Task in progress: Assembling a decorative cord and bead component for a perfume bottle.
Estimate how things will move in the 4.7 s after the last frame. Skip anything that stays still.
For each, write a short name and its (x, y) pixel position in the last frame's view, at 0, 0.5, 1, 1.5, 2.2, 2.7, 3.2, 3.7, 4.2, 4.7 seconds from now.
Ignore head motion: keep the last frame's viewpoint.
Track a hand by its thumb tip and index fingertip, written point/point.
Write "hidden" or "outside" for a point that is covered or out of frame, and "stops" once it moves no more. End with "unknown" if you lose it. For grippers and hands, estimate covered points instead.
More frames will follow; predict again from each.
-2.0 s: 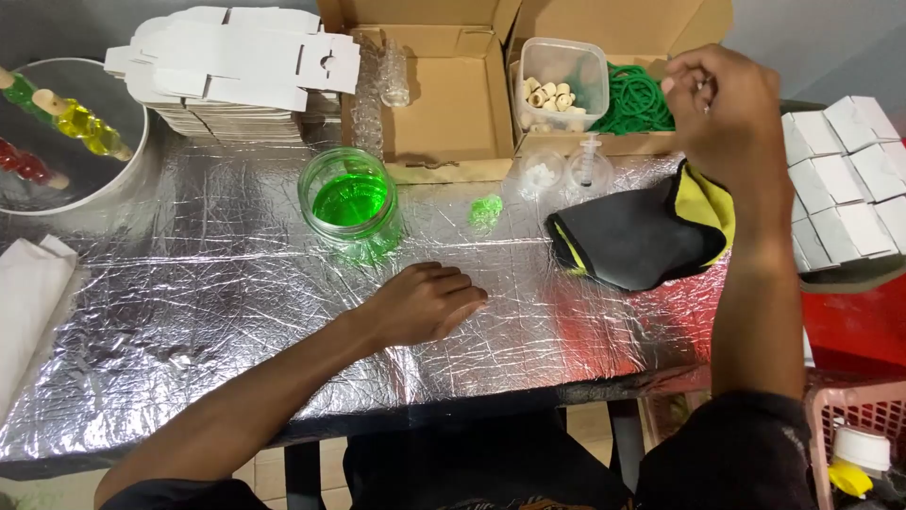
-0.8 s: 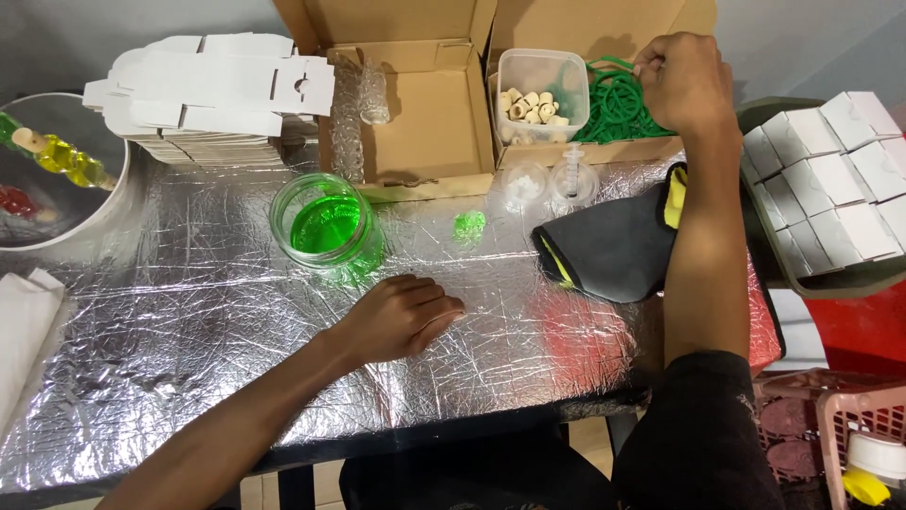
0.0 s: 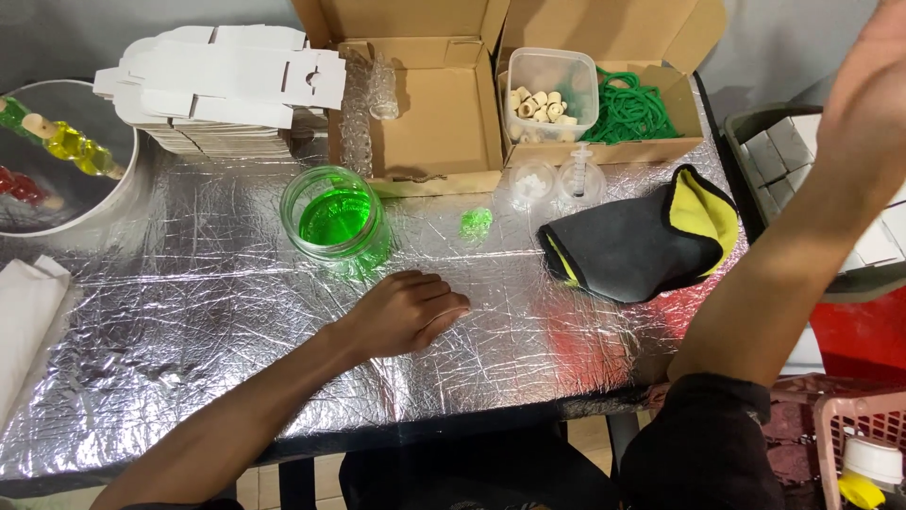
green cord: hidden (517, 238) (499, 241) (569, 189) (638, 176) (654, 195) (560, 275) (604, 259) (608, 257) (488, 274)
left hand: (462, 312)/(461, 309) (464, 330)/(478, 266) (456, 292)/(468, 290) (457, 283)/(472, 291) (441, 268)/(463, 257) (441, 287)/(465, 275) (459, 292)/(459, 285) (457, 294)/(452, 285) (450, 282)/(454, 288) (431, 279)/(427, 286)
right hand: (858, 10)/(830, 18) (612, 142)/(587, 142) (574, 163)/(561, 162) (708, 112)/(696, 84) (852, 86)/(826, 88) (876, 126)/(872, 114) (690, 237)/(652, 198) (470, 312)/(456, 275) (474, 283)/(461, 280) (533, 271)/(518, 271)

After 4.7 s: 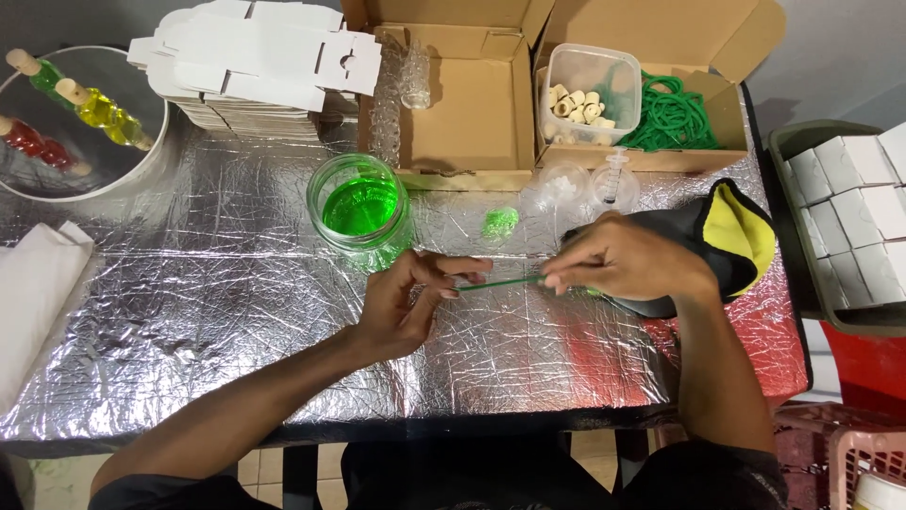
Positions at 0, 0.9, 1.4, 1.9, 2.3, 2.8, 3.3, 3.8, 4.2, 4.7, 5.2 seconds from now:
green cord: (510, 282) (546, 266) (543, 260) (538, 261) (533, 257) (530, 256) (531, 255) (530, 255) (529, 256) (518, 255) (469, 304)
wooden bottle cap: hidden hidden hidden hidden hidden hidden hidden hidden hidden (525, 179) (484, 250)
left hand: (450, 283)/(446, 290) (473, 293)/(462, 285) (473, 295)/(468, 290) (473, 286)/(476, 291) (465, 278)/(471, 285) (472, 274)/(478, 278) (477, 281)/(482, 266) (478, 280)/(482, 265) (478, 278)/(483, 265) (474, 273)/(478, 244) (469, 271)/(480, 243)
right hand: (555, 281)/(539, 280) (658, 193)/(650, 200) (661, 125)/(655, 118) (605, 109)/(600, 101) (568, 85)/(548, 82) (587, 107)/(563, 94) (582, 87)/(564, 105) (585, 92)/(563, 107) (553, 99)/(566, 108) (535, 202)/(527, 176) (496, 263)/(486, 240)

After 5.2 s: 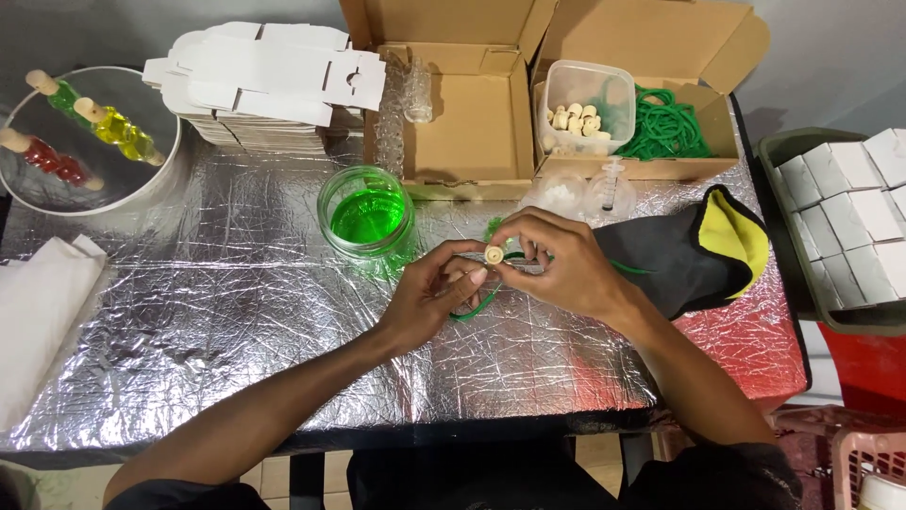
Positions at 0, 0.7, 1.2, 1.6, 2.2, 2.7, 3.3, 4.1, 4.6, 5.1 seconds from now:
green cord: (478, 307) (485, 319) (494, 320) (486, 323) (481, 323) (480, 325) (475, 323) (509, 252) (510, 251) (477, 320)
wooden bottle cap: (493, 255) (488, 286) (487, 299) (495, 278) (487, 278) (486, 281) (483, 274) (476, 276) (478, 275) (498, 254)
left hand: (478, 275)/(488, 249) (487, 293)/(483, 312) (483, 304)/(503, 291) (486, 295)/(481, 282) (479, 291)/(478, 284) (481, 283)/(484, 279) (472, 276)/(479, 275) (454, 283)/(473, 276) (455, 288)/(474, 276) (474, 269)/(463, 238)
right hand: (504, 268)/(494, 245) (493, 289)/(479, 277) (499, 300)/(479, 286) (502, 286)/(488, 271) (493, 290)/(486, 278) (489, 289)/(480, 275) (487, 277)/(479, 272) (479, 275)/(472, 273) (479, 274)/(473, 268) (498, 267)/(493, 240)

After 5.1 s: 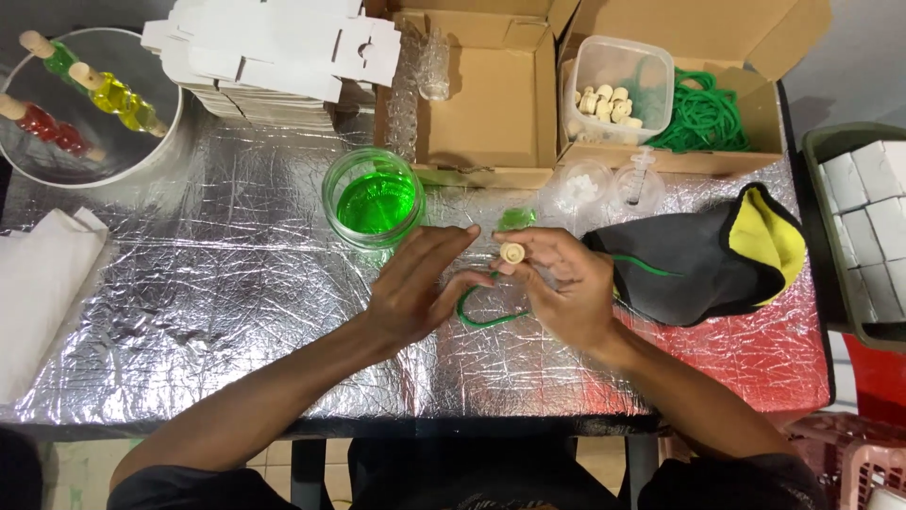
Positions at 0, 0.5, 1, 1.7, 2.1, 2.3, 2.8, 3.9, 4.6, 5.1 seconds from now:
green cord: (484, 323) (477, 324) (483, 323) (534, 254) (537, 254) (538, 255) (531, 257) (529, 256) (492, 323) (535, 256)
wooden bottle cap: (511, 254) (486, 271) (487, 272) (494, 284) (497, 285) (497, 286) (486, 272) (482, 282) (509, 257) hidden
left hand: (485, 268)/(474, 236) (478, 272)/(482, 263) (473, 270)/(493, 257) (478, 282)/(497, 266) (484, 282)/(502, 268) (485, 286)/(503, 270) (481, 276)/(496, 253) (485, 282)/(500, 273) (495, 299)/(511, 278) (508, 314)/(522, 304)
right hand: (510, 267)/(507, 238) (486, 291)/(493, 261) (488, 283)/(480, 254) (499, 293)/(492, 263) (508, 291)/(495, 279) (506, 296)/(496, 296) (517, 281)/(502, 267) (499, 284)/(482, 290) (525, 262)/(508, 247) (666, 77)/(628, 95)

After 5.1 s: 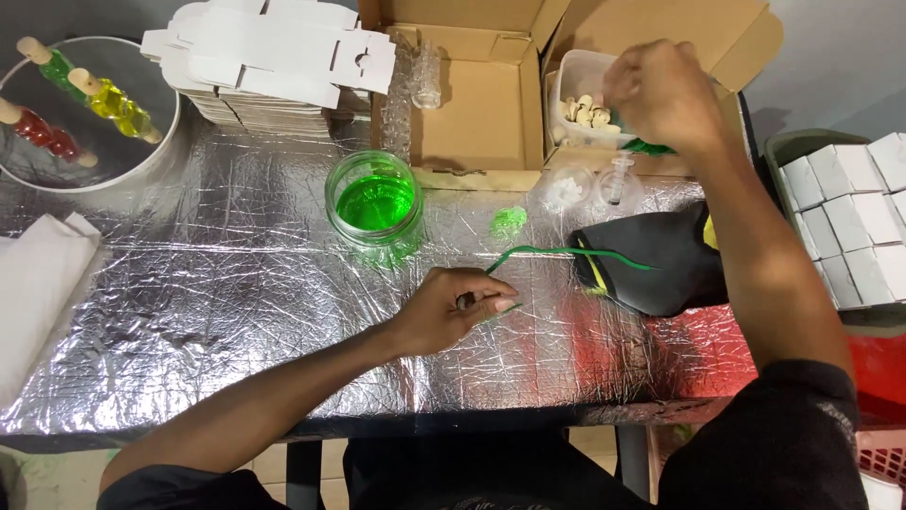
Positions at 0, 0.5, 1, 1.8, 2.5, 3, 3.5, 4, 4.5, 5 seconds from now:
green cord: (531, 249) (529, 250) (531, 250) (487, 317) (487, 317) (521, 237) (526, 282) (559, 289) (540, 289) (539, 289)
left hand: (506, 306)/(519, 296) (507, 308)/(519, 298) (506, 305)/(516, 296) (486, 279)/(499, 254) (490, 278)/(492, 251) (501, 286)/(509, 264) (503, 291)/(505, 260) (491, 266)/(505, 235) (490, 262)/(501, 243) (492, 262)/(496, 228)
right hand: (643, 86)/(609, 103) (628, 115)/(622, 112) (600, 99)/(591, 90) (554, 269)/(523, 278) (530, 322)/(522, 312) (545, 290)/(531, 285) (547, 268)/(536, 275) (531, 260)/(511, 246) (532, 247)/(511, 234) (522, 256)/(513, 249)

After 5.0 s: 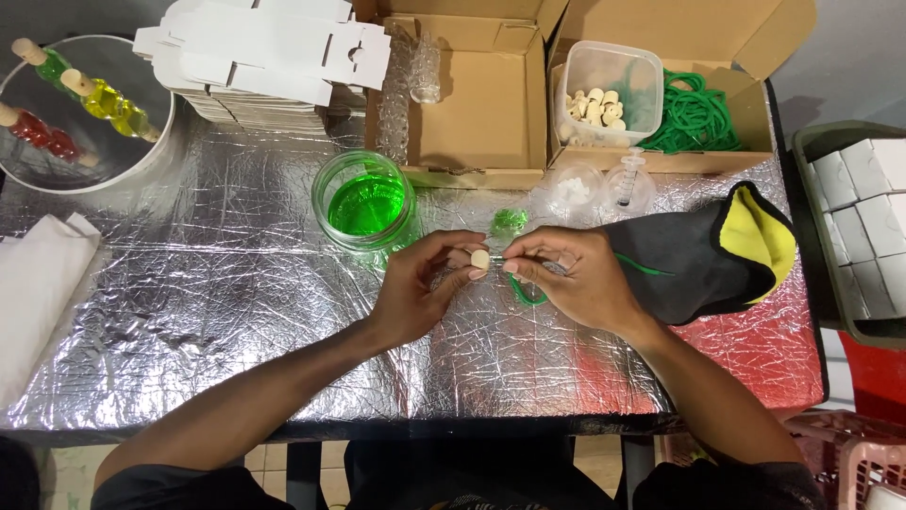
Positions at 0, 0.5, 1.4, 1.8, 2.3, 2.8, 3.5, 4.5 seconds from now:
green cord: (527, 300) (524, 304) (520, 304) (522, 309) (525, 306) (523, 306) (508, 309) (477, 311)
wooden bottle cap: (480, 259) (483, 263) (484, 263) (482, 265) (485, 268) (489, 278) (478, 265) (476, 276)
left hand: (480, 270)/(484, 234) (482, 272)/(486, 237) (484, 271)/(486, 246) (485, 275)/(485, 252) (486, 278)/(485, 265) (486, 289)/(484, 276) (481, 276)/(482, 251) (485, 291)/(486, 262)
right hand: (512, 264)/(502, 256) (509, 269)/(499, 260) (511, 273)/(504, 255) (507, 279)/(502, 263) (506, 275)/(501, 259) (504, 279)/(499, 264) (498, 287)/(494, 256) (494, 286)/(485, 274)

